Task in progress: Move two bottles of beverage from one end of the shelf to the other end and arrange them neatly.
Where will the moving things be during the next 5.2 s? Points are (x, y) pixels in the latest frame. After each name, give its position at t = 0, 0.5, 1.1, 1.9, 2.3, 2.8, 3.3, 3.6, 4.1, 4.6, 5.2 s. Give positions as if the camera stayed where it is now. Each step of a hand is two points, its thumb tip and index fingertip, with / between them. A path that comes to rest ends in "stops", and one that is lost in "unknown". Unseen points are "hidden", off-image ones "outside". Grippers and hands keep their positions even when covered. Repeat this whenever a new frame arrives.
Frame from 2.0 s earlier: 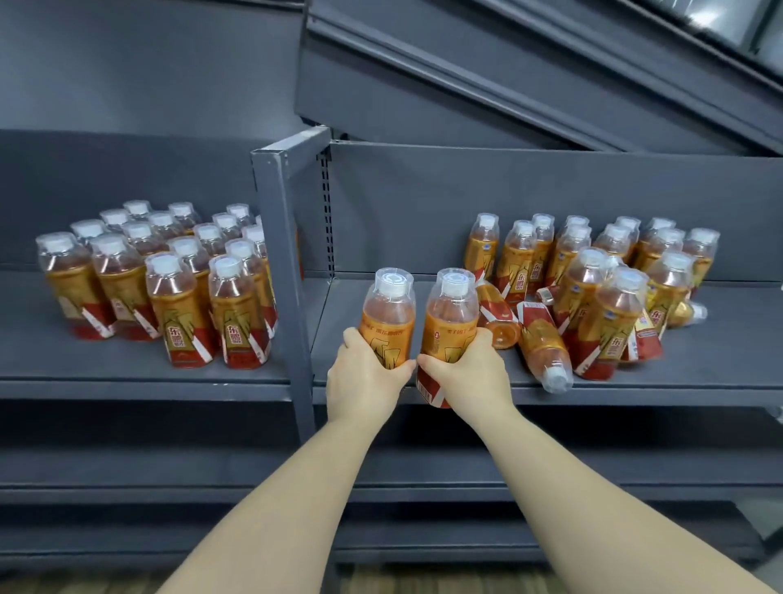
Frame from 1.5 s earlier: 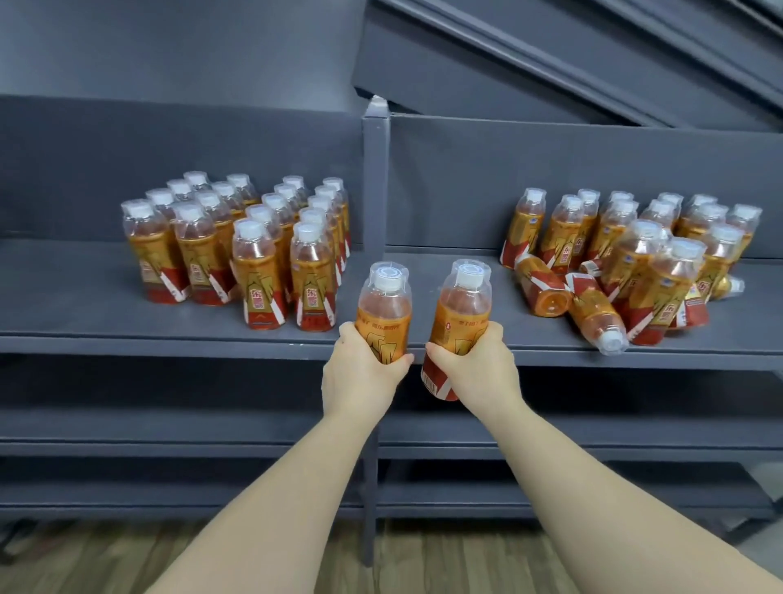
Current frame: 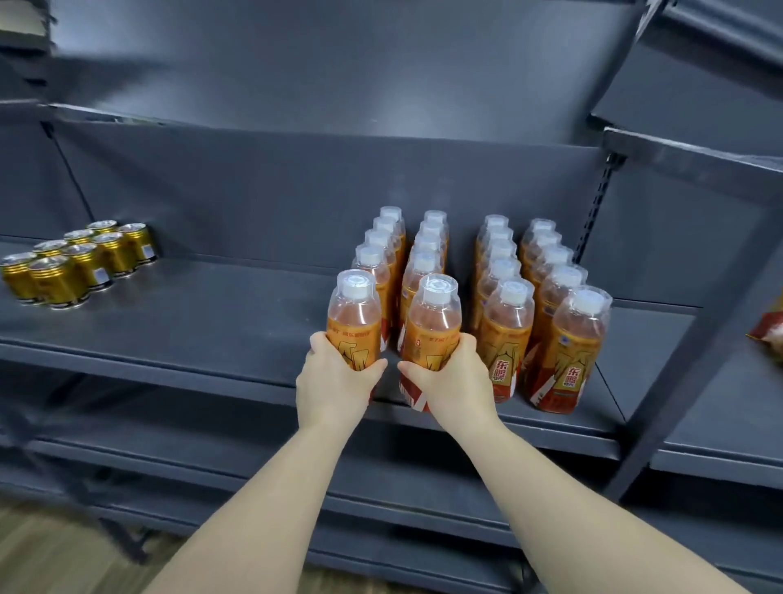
orange drink bottle with clear cap: (354, 333) (350, 326) (352, 322) (360, 318) (359, 318) (359, 318) (360, 317) (361, 318) (357, 320) (356, 326) (356, 326)
left hand: (385, 354)/(335, 339) (379, 350)/(337, 335) (376, 351)/(334, 326) (382, 351)/(339, 321) (379, 354)/(339, 324) (380, 354)/(339, 323) (380, 355)/(339, 325) (380, 353)/(339, 324) (367, 357)/(331, 331) (407, 400)/(383, 368) (715, 570)/(656, 476)
right hand: (401, 357)/(445, 337) (391, 348)/(437, 340) (395, 355)/(436, 336) (395, 355)/(435, 340) (396, 355)/(435, 340) (392, 356)/(434, 345) (392, 356)/(433, 345) (391, 355)/(433, 346) (395, 371)/(438, 353) (426, 432)/(456, 386) outside

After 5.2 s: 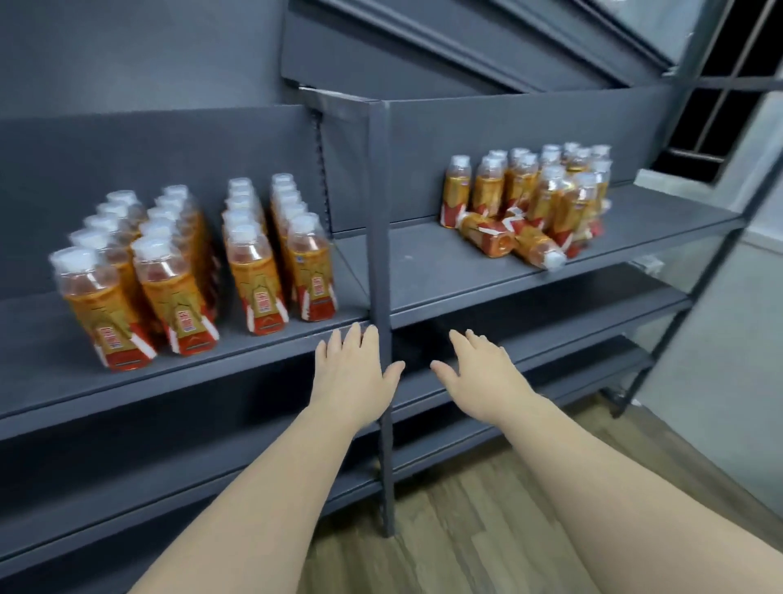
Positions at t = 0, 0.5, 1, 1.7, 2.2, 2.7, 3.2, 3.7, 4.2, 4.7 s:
orange drink bottle with clear cap: (485, 233) (485, 233) (485, 233) (485, 233) (485, 233) (488, 234) (487, 236) (485, 241) (481, 244) (453, 222)
orange drink bottle with clear cap: (536, 246) (536, 246) (536, 246) (536, 246) (531, 236) (528, 226) (531, 209) (521, 204) (520, 206) (500, 211)
left hand: (400, 355)/(369, 321) (537, 357)/(506, 322) (540, 299)/(518, 276) (522, 262)/(500, 243) (512, 245)/(488, 235) (504, 230)/(478, 228) (502, 219)/(476, 221) (498, 217)/(473, 217) (490, 221)/(470, 219) (468, 217)/(443, 202)
right hand: (435, 359)/(452, 331) (571, 356)/(585, 332) (567, 297)/(583, 278) (541, 264)/(552, 239) (527, 261)/(541, 228) (528, 237)/(540, 218) (530, 198)/(550, 170) (515, 199)/(540, 165) (514, 199)/(540, 167) (496, 200)/(516, 172)

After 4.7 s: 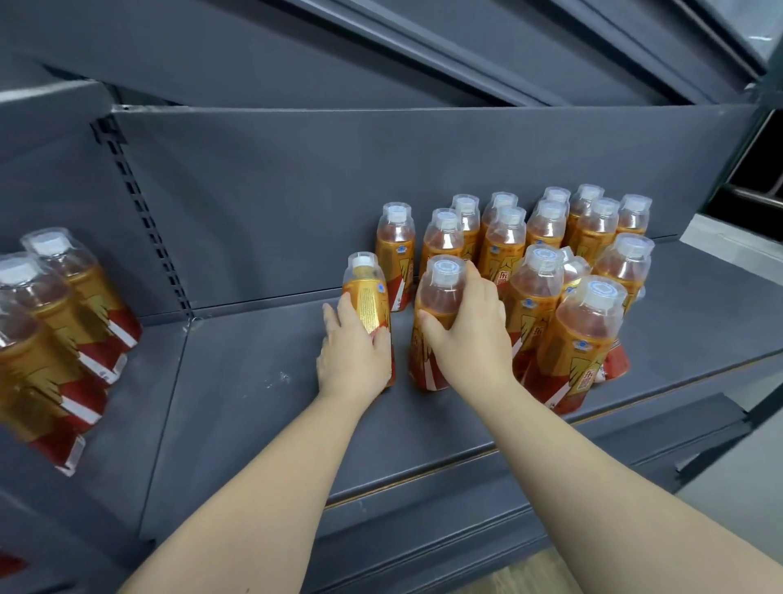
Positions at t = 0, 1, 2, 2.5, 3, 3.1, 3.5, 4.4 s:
orange drink bottle with clear cap: (367, 318) (371, 348) (365, 403) (301, 553) outside outside outside hidden
orange drink bottle with clear cap: (437, 322) (440, 320) (447, 403) (425, 568) outside outside outside outside
left hand: (381, 325)/(343, 292) (404, 378)/(346, 339) (403, 460)/(331, 400) outside/(254, 574) outside outside outside unknown
right hand: (424, 309)/(469, 257) (413, 340)/(459, 310) (411, 432)/(465, 386) outside/(443, 531) outside outside outside unknown

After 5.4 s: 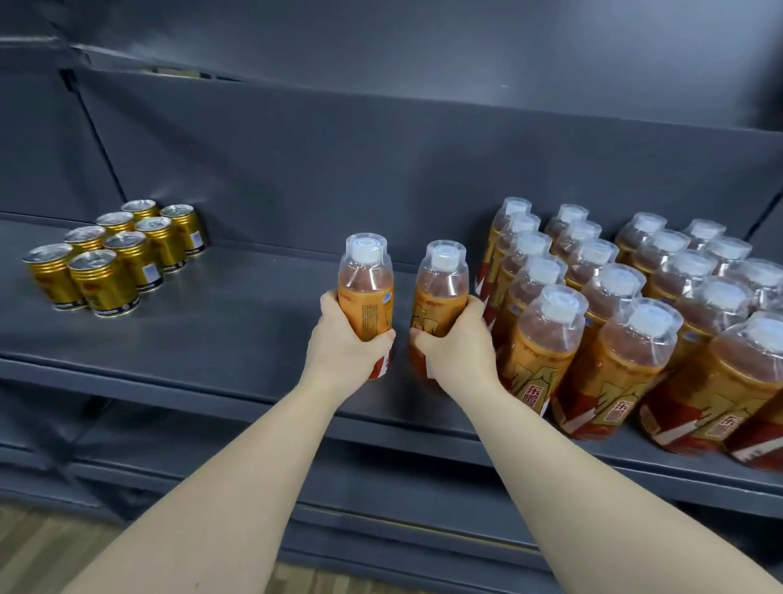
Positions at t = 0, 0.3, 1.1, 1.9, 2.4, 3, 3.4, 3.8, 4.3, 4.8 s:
orange drink bottle with clear cap: (366, 304) (375, 282) (376, 244) (387, 234) stops
orange drink bottle with clear cap: (438, 309) (444, 290) (432, 250) (431, 241) (436, 241) (436, 242) (435, 241) (435, 239) (436, 239) (444, 241)
left hand: (393, 328)/(350, 293) (398, 304)/(360, 273) (394, 263)/(367, 238) (401, 257)/(375, 227) (401, 258)/(373, 232) (397, 262)/(373, 234) (401, 266)/(375, 240) (405, 265)/(374, 245) (406, 262)/(377, 241) (405, 260)/(370, 240)
right hand: (414, 323)/(458, 294) (419, 301)/(458, 277) (412, 259)/(451, 243) (407, 256)/(451, 241) (419, 259)/(452, 238) (415, 256)/(455, 241) (407, 254)/(453, 242) (413, 258)/(449, 239) (413, 257)/(449, 240) (421, 259)/(466, 239)

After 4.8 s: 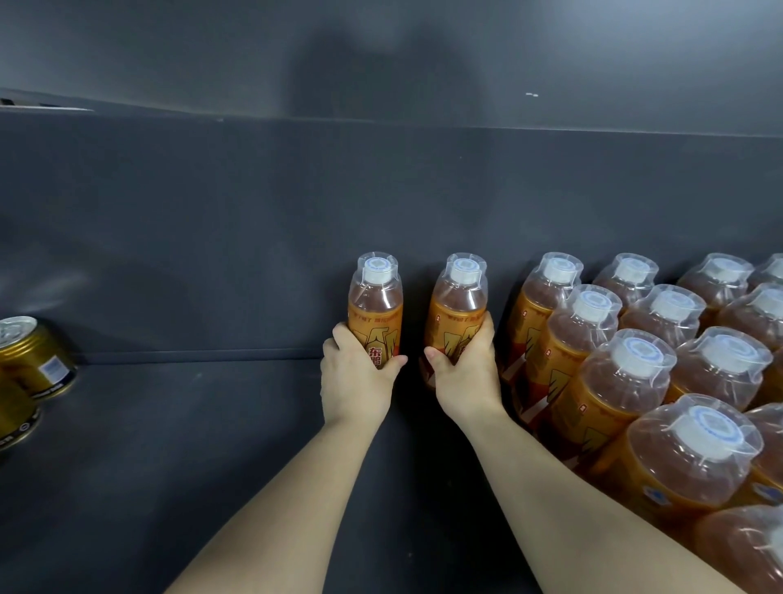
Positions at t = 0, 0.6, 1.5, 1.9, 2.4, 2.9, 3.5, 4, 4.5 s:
left hand: (404, 353)/(345, 327) (406, 352)/(352, 328) (387, 368)/(332, 333) (377, 423)/(330, 377) outside/(342, 517) outside outside outside unknown
right hand: (426, 348)/(482, 308) (426, 348)/(473, 312) (424, 368)/(473, 337) (423, 424)/(463, 382) outside/(473, 511) outside outside outside unknown

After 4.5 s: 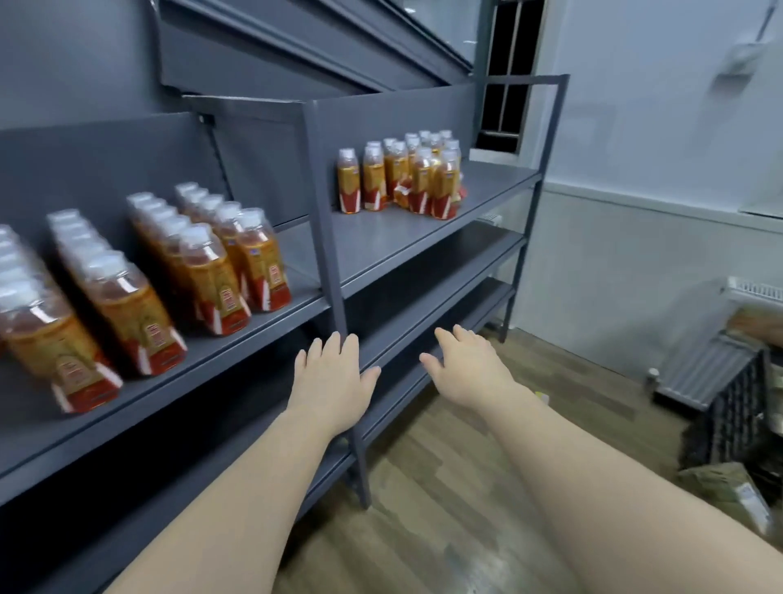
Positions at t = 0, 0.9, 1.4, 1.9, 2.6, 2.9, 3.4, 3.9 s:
orange drink bottle with clear cap: (421, 181) (421, 181) (421, 181) (421, 181) (422, 179) (422, 180) (416, 184) (402, 192)
left hand: (375, 364)/(352, 335) (451, 254)/(435, 237) (455, 223)/(438, 210) (451, 206)/(433, 194) (431, 188)/(407, 174) (431, 187)/(409, 174) (426, 188)/(406, 179) (412, 194)/(390, 184)
right hand: (425, 352)/(441, 333) (480, 257)/(491, 245) (481, 225)/(488, 215) (469, 204)/(481, 190) (437, 193)/(451, 176) (437, 197)/(450, 182) (435, 193)/(445, 186) (422, 197)/(435, 185)

